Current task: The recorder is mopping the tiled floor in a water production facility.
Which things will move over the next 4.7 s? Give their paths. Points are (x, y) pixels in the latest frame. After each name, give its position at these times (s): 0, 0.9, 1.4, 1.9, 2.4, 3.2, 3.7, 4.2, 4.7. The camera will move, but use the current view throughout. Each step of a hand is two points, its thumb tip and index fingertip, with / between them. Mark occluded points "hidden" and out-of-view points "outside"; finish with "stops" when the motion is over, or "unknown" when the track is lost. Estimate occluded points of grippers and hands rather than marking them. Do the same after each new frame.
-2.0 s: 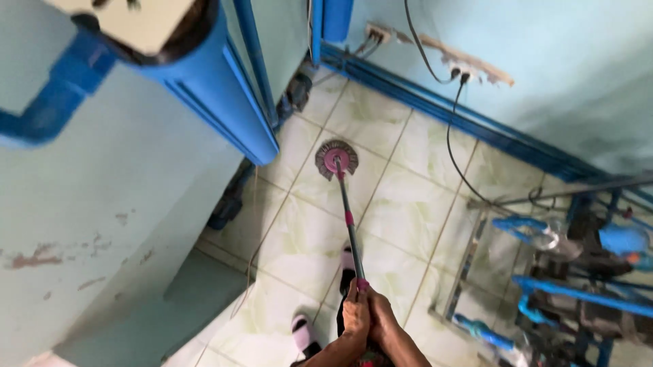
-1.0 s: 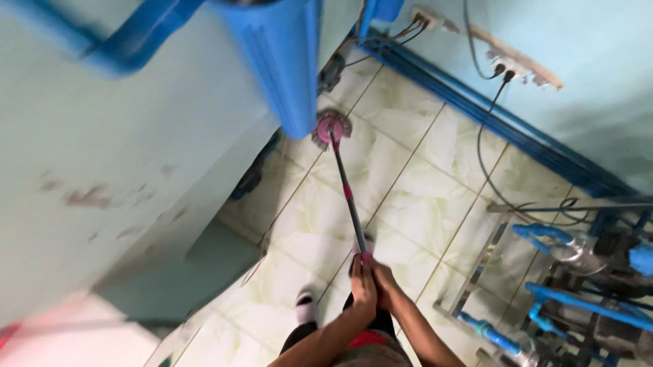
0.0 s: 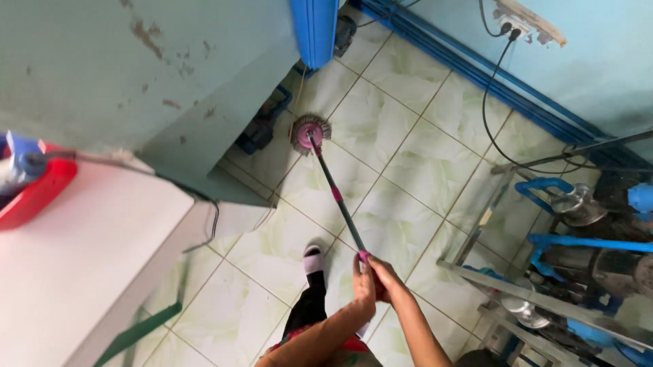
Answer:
pink spin mop: (337, 195) (337, 202) (360, 204) (357, 224) (347, 203) outside (484, 348) (482, 333) outside
left hand: (365, 261)/(359, 254) (384, 230)/(392, 233) (393, 233)/(410, 246) (393, 278)/(377, 274) (356, 267)/(349, 260) outside outside outside/(436, 351) outside
right hand: (370, 255)/(362, 259) (390, 238)/(388, 242) (420, 254)/(417, 241) (384, 297)/(383, 283) (345, 283)/(353, 266) outside outside outside outside

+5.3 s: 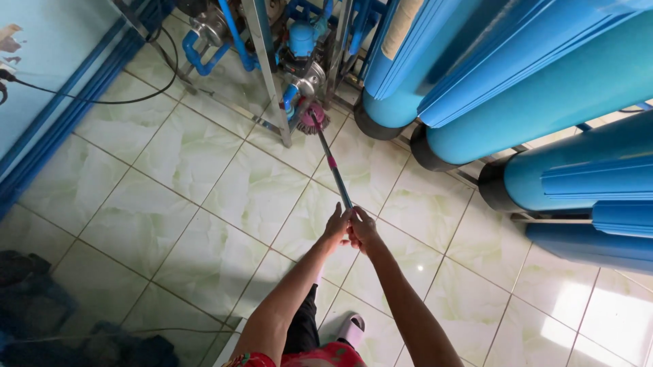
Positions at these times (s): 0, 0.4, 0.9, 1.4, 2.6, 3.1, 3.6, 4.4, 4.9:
pink spin mop: (332, 162) (362, 234) (371, 199) (421, 266) (402, 313) (447, 241) (450, 346) (482, 355) (534, 341)
left hand: (351, 212)/(338, 206) (376, 306)/(369, 292) (377, 262)/(372, 249) (420, 341)/(414, 323) outside/(369, 357) (419, 287)/(413, 278) outside outside outside/(489, 365)
right hand: (353, 216)/(351, 209) (378, 310)/(379, 303) (381, 263)/(382, 260) (419, 347)/(414, 339) outside (430, 290)/(421, 283) outside outside outside

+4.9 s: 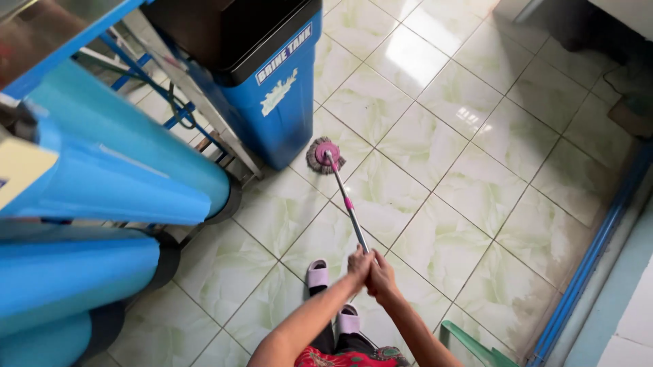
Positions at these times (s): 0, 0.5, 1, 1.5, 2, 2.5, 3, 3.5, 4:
pink spin mop: (348, 204) (367, 221) (367, 184) (405, 180) (365, 114) (318, 89) (371, 132) (298, 99) (355, 117)
left hand: (373, 251)/(369, 251) (403, 269)/(391, 262) (405, 220)/(395, 218) (450, 218)/(434, 217) (406, 145)/(395, 149) (355, 114)/(345, 119) (422, 139)/(414, 143) (333, 99)/(333, 102) (393, 98)/(400, 90)
right hand: (371, 257)/(371, 248) (404, 276)/(397, 269) (407, 223)/(400, 220) (455, 223)/(448, 216) (410, 140)/(402, 140) (361, 107)/(354, 105) (435, 134)/(423, 134) (343, 94)/(337, 96) (415, 91)/(401, 95)

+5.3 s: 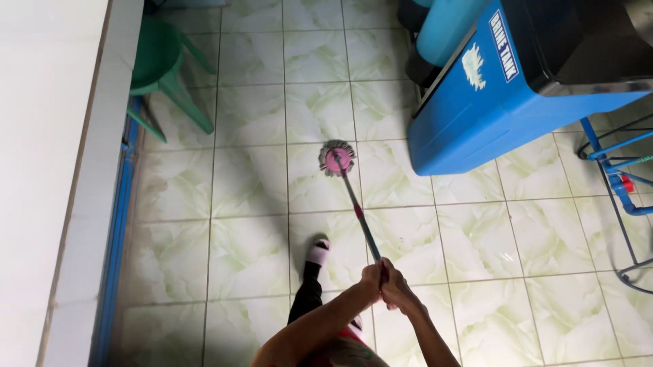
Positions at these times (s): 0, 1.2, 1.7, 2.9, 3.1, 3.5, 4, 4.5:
pink spin mop: (358, 211) (309, 134) (353, 210) (330, 140) (334, 135) (358, 98) (365, 31) (359, 39)
left hand: (378, 258)/(386, 265) (333, 169)/(324, 165) (369, 261)/(363, 249) (337, 186)/(335, 179) (340, 172)/(337, 167) (361, 133)/(359, 132) (364, 69)/(366, 68) (363, 72)/(359, 74)
right hand: (383, 274)/(381, 257) (335, 170)/(334, 167) (374, 267)/(371, 262) (336, 182)/(334, 182) (341, 182)/(340, 182) (364, 135)/(361, 134) (367, 64)/(363, 60) (363, 69)/(360, 72)

